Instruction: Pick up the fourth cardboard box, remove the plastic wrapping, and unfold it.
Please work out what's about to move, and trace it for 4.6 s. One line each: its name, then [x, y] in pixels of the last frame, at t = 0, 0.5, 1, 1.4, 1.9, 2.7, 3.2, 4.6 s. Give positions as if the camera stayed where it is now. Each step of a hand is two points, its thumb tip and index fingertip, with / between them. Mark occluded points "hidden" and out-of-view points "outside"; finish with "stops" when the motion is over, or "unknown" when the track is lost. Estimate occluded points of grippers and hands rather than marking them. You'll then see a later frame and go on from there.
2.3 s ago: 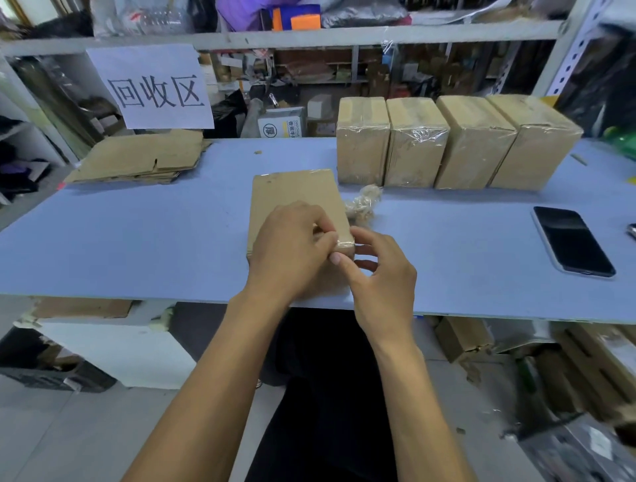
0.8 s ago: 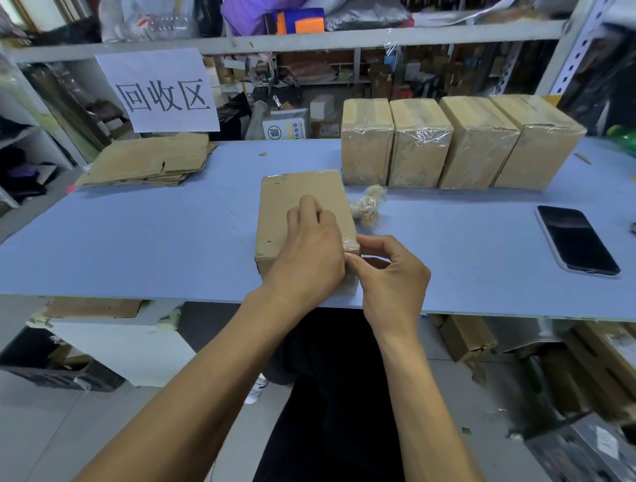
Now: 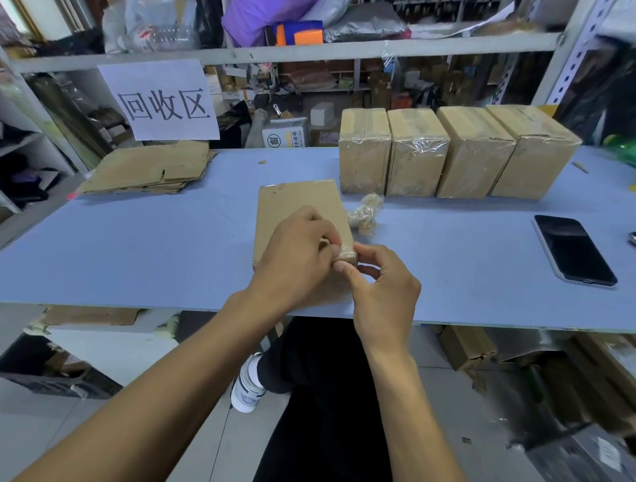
strip of clear packing tape: [346, 254] [346, 255] [347, 253] [348, 254] [350, 253] [348, 253] [339, 254] [356, 275]
left hand: [330, 244]/[338, 249] [331, 248]/[339, 247] [329, 244]/[335, 246] [333, 242]/[338, 243] [344, 256]/[340, 247] [340, 242]/[340, 251] [327, 244]/[342, 235] [351, 266]/[372, 257]
right hand: [336, 262]/[348, 248] [336, 262]/[348, 249] [338, 262]/[348, 251] [339, 263]/[348, 251] [339, 257]/[348, 245] [340, 268]/[344, 237] [340, 263]/[341, 259] [335, 276]/[360, 266]

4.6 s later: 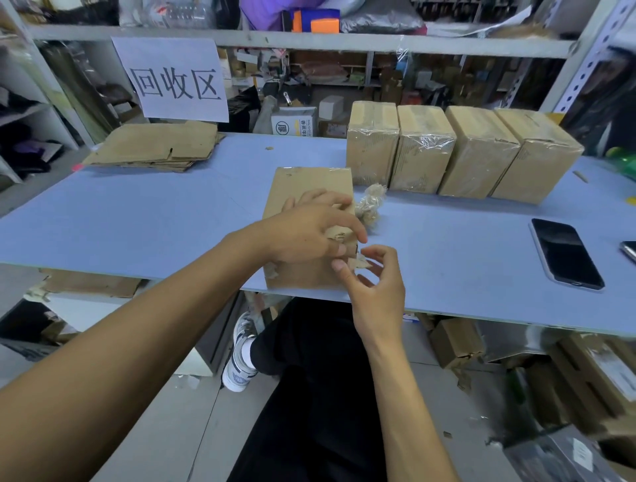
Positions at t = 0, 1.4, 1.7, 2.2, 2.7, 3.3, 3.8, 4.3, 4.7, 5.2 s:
brown cardboard box: [310, 227] [251, 213] [254, 212] [256, 211] [255, 213] [254, 212] [257, 213] stops
strip of clear packing tape: [356, 259] [263, 219] [262, 214] [262, 210] [266, 215] [266, 209] [269, 208] [267, 208] [268, 207] [278, 205]
left hand: [351, 250]/[372, 242] [253, 231]/[243, 217] [239, 210]/[241, 216] [246, 216]/[242, 216] [248, 216]/[246, 214] [248, 216]/[246, 213] [243, 219]/[247, 214] [243, 217]/[249, 213] [255, 233]/[246, 220] [252, 231]/[249, 217]
right hand: [335, 259]/[360, 251] [270, 225]/[273, 225] [250, 230]/[271, 225] [266, 219]/[270, 195] [262, 234]/[278, 222] [261, 233]/[284, 235] [264, 231]/[281, 243] [270, 228]/[284, 237] [268, 219]/[290, 225] [282, 205]/[311, 215]

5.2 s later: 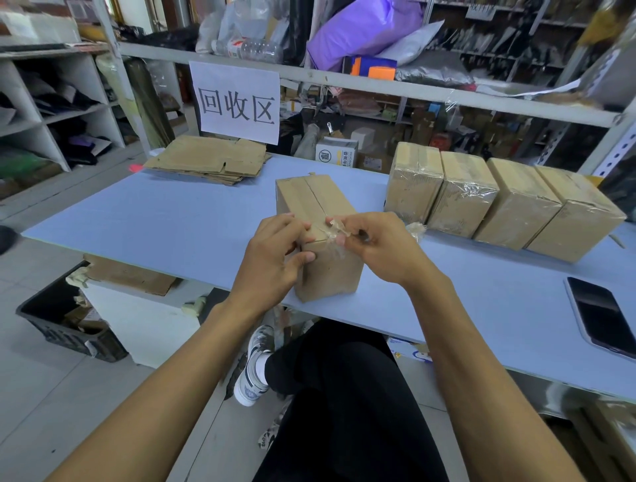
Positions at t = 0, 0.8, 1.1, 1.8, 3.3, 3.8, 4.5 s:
brown cardboard box: [319, 236] [328, 234] stops
strip of clear packing tape: [335, 233] [332, 230] [344, 226] [351, 227] [362, 225] [363, 229] [357, 223]
left hand: [308, 253]/[308, 240] [311, 243]/[307, 232] [308, 239]/[308, 232] [326, 238]/[313, 233] [331, 238]/[326, 233] stops
right hand: [339, 233]/[364, 246] [332, 246]/[348, 247] [347, 226]/[363, 229] [349, 238]/[348, 229] [373, 236]/[372, 241] [357, 242]/[367, 235] [368, 239]/[364, 230]

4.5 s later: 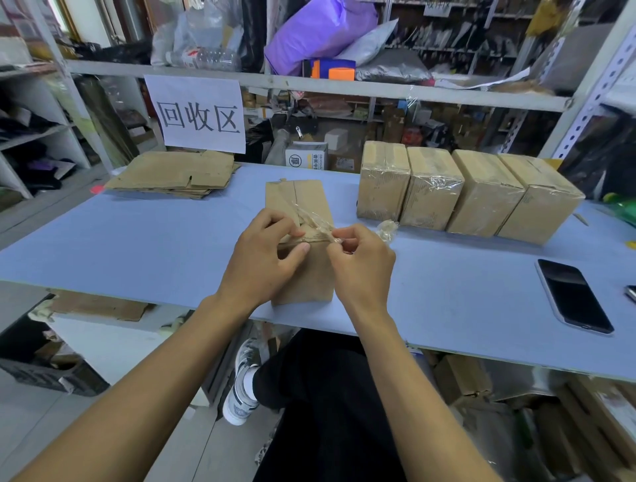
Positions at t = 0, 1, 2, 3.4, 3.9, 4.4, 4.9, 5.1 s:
brown cardboard box: [300, 241] [304, 240] [311, 242] [296, 258] [299, 266] [294, 269] stops
strip of clear packing tape: [324, 229] [335, 226] [349, 236] [315, 206] [301, 207] [302, 226] [306, 219] [305, 226]
left hand: [301, 244]/[295, 238] [305, 247]/[295, 244] [346, 239]/[304, 233] [303, 260]/[298, 231] [301, 213]/[300, 194] [286, 206]/[298, 210] [298, 206]/[296, 203] [298, 209]/[299, 217]
right hand: [337, 244]/[332, 235] [349, 236]/[357, 238] [350, 255]/[356, 252] [320, 199]/[326, 215] [307, 191]/[312, 199] [291, 242]/[291, 215] [308, 221]/[316, 219] [305, 233]/[310, 221]

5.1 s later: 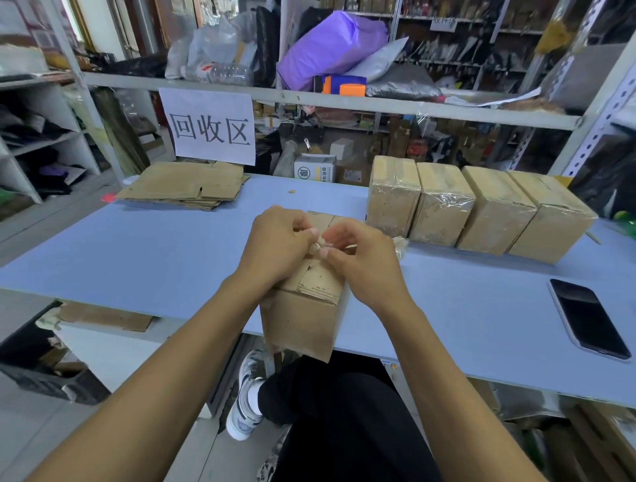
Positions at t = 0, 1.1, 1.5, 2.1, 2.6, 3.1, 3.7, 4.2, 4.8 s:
brown cardboard box: [307, 288] [318, 294] [320, 287] [318, 280] [315, 279] stops
strip of clear packing tape: [318, 244] [303, 235] [312, 234] [283, 226] [270, 231] [261, 228] [252, 239] [251, 242] [249, 247]
left hand: [311, 227]/[312, 236] [300, 226]/[306, 228] [310, 231]/[296, 236] [286, 219]/[281, 220] [277, 217]/[269, 217] [276, 231]/[258, 233] [254, 227]/[261, 237] [256, 251]/[270, 250] [251, 253]/[253, 258]
right hand: [318, 251]/[323, 241] [293, 270]/[317, 239] [307, 272]/[319, 230] [302, 278]/[320, 241] [300, 277]/[316, 236] [278, 281]/[312, 234] [268, 271]/[301, 234] stops

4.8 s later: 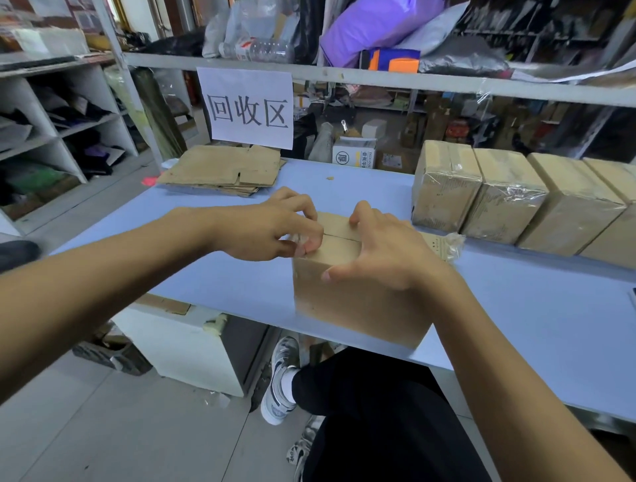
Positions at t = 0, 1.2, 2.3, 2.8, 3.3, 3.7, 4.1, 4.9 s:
strip of clear packing tape: [301, 244] [284, 263] [283, 255] [303, 207] [299, 219] [296, 222] [284, 198] [403, 191]
left hand: [301, 249]/[306, 256] [268, 260]/[273, 265] [277, 249]/[290, 249] [288, 198]/[305, 197] [291, 212]/[299, 212] [286, 223]/[291, 221] [261, 180]/[279, 179] [368, 204]/[400, 170]
right hand: [319, 272]/[353, 230] [332, 288]/[345, 231] [331, 289]/[343, 232] [326, 280]/[344, 233] [325, 278]/[344, 233] [324, 281]/[342, 235] [326, 276]/[345, 232] [402, 189]/[406, 171]

